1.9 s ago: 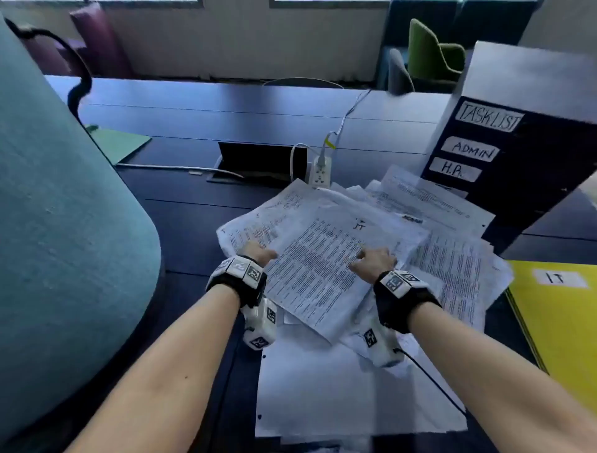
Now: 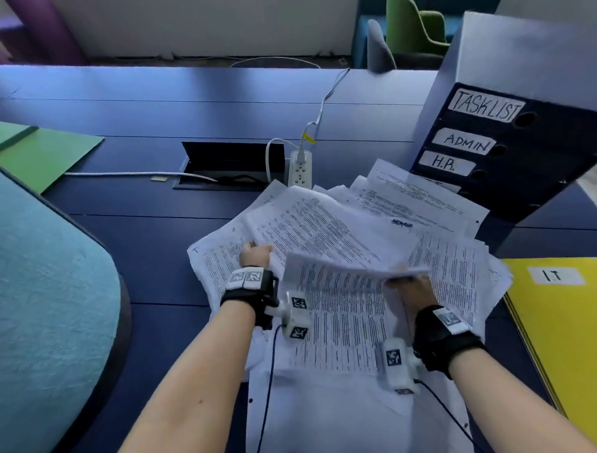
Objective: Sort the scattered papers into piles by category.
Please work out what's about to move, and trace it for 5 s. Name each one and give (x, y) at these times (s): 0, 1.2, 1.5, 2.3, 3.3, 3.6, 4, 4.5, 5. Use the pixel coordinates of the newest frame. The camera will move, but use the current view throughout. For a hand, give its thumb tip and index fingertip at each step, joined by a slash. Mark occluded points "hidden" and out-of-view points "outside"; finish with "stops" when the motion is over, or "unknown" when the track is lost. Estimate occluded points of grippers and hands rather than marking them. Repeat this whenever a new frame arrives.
bunch of printed sheets marked IT: (343, 313) (336, 323) (340, 315) (360, 316) (376, 257) (354, 257) hidden hidden hidden
printed sheet marked Admin: hidden hidden hidden (324, 244) (297, 298) (297, 340) (311, 337) (320, 339) (324, 357)
stack of printed sheets headed IT: hidden hidden hidden hidden hidden hidden (356, 233) (353, 234) (337, 163)
left hand: (271, 248)/(267, 249) (265, 258)/(267, 259) (287, 263)/(285, 267) (358, 286)/(356, 283) (234, 239)/(248, 236) (283, 240)/(288, 246) (300, 248)/(290, 241) (297, 280)/(280, 250) (345, 260)/(320, 189)
right hand: (388, 281)/(388, 277) (374, 277)/(375, 284) (386, 278)/(379, 275) (380, 241)/(367, 257) (402, 243)/(393, 252) (390, 270)/(378, 242) (346, 293)/(342, 288) (394, 250)/(395, 252) (411, 168)/(434, 141)

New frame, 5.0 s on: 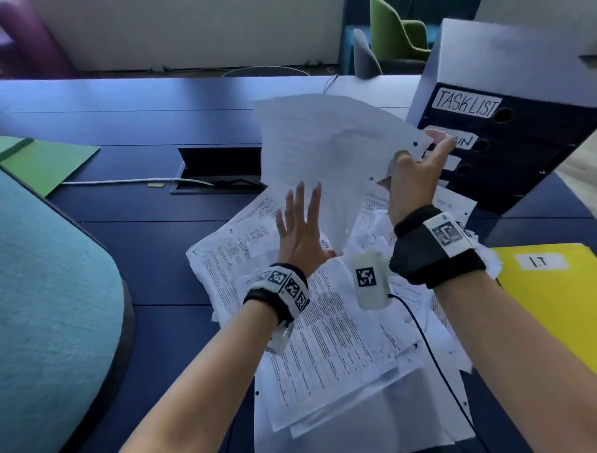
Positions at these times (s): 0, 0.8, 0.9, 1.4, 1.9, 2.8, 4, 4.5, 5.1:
stack of printed sheets headed IT: (331, 159) (302, 291) (306, 302) (311, 304) (310, 250) (335, 232) (321, 253) (356, 187) (346, 251)
left hand: (342, 252)/(316, 184) (250, 263)/(241, 263) (256, 277)/(229, 278) (278, 291)/(244, 293) (266, 240)/(260, 231) (251, 308)/(207, 306) (278, 250)/(255, 255) (251, 212)/(251, 225) (332, 309)/(331, 310)
right hand: (401, 160)/(420, 133) (339, 253)/(348, 254) (342, 267)/(352, 268) (332, 271)/(357, 273) (352, 242)/(357, 237) (382, 235)/(378, 239) (357, 215)/(351, 221) (407, 189)/(409, 188) (365, 282)/(359, 277)

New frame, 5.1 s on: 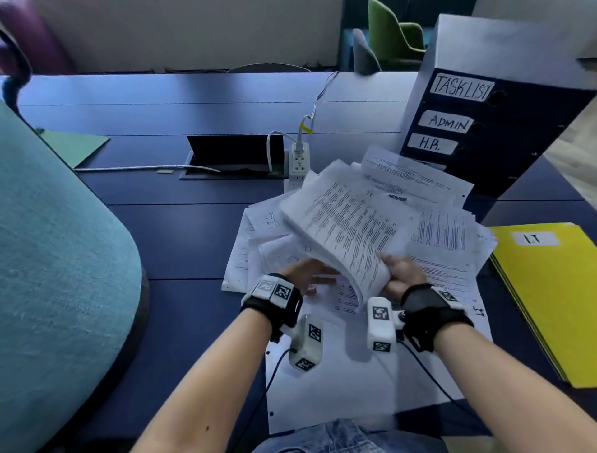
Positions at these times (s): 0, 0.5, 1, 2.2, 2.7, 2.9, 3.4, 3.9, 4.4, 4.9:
stack of printed sheets headed IT: (350, 224) (337, 215) (368, 240) (316, 258) (315, 217) (321, 132) (302, 207) (227, 269) (223, 292) (208, 290)
loose white sheet: (280, 252) (281, 255) (247, 205) hidden hidden hidden hidden hidden hidden hidden
few punched sheets marked IT: (452, 285) (452, 285) (452, 285) (452, 285) (452, 285) (452, 285) (452, 285) (452, 285) (452, 285) (396, 284)
left hand: (337, 277)/(336, 278) (317, 261)/(321, 257) (205, 207)/(219, 219) (270, 256)/(270, 251) (287, 220)/(270, 218) (276, 165)/(263, 155) (266, 217)/(262, 207) (191, 247)/(183, 243) (193, 271)/(168, 245) (311, 283)/(282, 250)
right hand: (368, 253)/(362, 250) (359, 249)/(348, 247) (402, 253)/(411, 235) (383, 267)/(374, 263) (366, 218)/(363, 198) (385, 159)/(393, 138) (354, 216)/(364, 203) (274, 274)/(274, 265) (282, 279)/(277, 267) (364, 262)/(377, 227)

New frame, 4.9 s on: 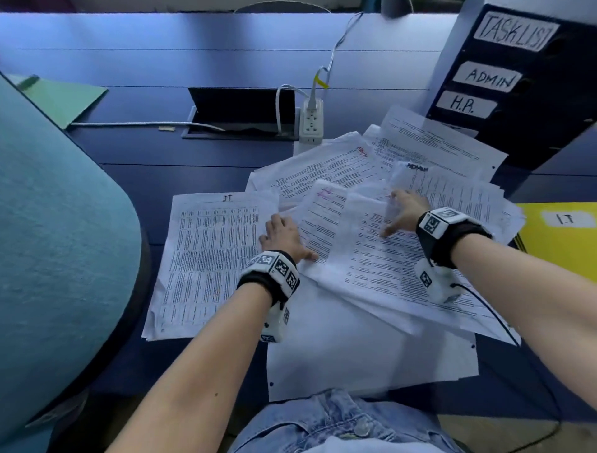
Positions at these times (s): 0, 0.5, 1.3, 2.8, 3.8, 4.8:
few punched sheets marked IT: (410, 266) (386, 253) (328, 211) (338, 253) (327, 142) (306, 221)
left hand: (317, 255)/(289, 219) (318, 242)/(307, 220) (287, 211)/(282, 215) (288, 237)/(291, 229) (213, 168)/(214, 181) (263, 151)/(268, 163)
right hand: (376, 236)/(393, 199) (371, 219)/(377, 209) (368, 208)/(369, 199) (377, 220)/(402, 209) (447, 127)/(436, 113) (326, 150)/(318, 157)

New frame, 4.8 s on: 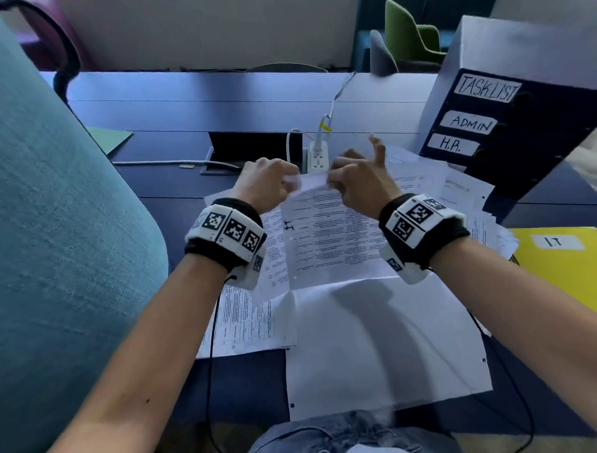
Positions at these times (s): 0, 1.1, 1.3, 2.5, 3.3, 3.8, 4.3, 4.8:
few punched sheets marked IT: (336, 234) (336, 175) (330, 174) (240, 275) stops
sheets with red Task List heading: hidden hidden hidden (379, 348) (350, 209) (380, 176) (323, 248) (319, 244)
left hand: (286, 182)/(291, 191) (232, 161)/(246, 150) (273, 186)/(265, 177) (278, 278)/(257, 247) (268, 216)/(275, 245) (294, 205)/(335, 242) (274, 271)/(280, 270) (254, 266)/(265, 267)
right hand: (340, 181)/(333, 187) (395, 155)/(392, 144) (380, 165)/(389, 161) (316, 274)/(317, 257) (373, 129)/(364, 127) (380, 128)/(377, 121) (372, 250)/(371, 248) (376, 258)/(373, 260)

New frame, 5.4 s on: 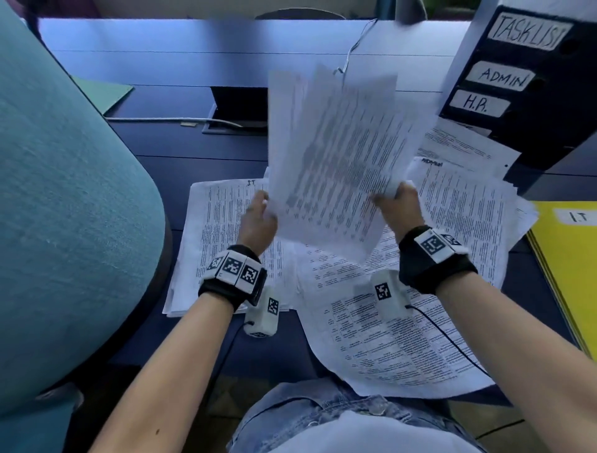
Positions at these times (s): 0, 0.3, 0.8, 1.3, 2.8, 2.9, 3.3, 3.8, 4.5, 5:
sheets with red Task List heading: (345, 163) (327, 141) (266, 137) (242, 239) (221, 234) stops
second bunch of Task List sheets: (392, 332) (392, 332) (392, 332) (392, 332) (403, 223) (390, 198) (327, 178) (332, 185) (335, 132) (330, 225)
left hand: (270, 214)/(274, 204) (283, 172)/(259, 161) (216, 137)/(200, 129) (203, 227)/(187, 210) (313, 204)/(314, 211) (295, 187)/(299, 190) (269, 194)/(272, 197) (288, 197)/(251, 172) (295, 149)/(289, 150) (276, 216)/(285, 235)
right hand: (370, 196)/(372, 196) (372, 153)/(398, 141) (321, 171)/(320, 165) (291, 249)/(291, 227) unknown

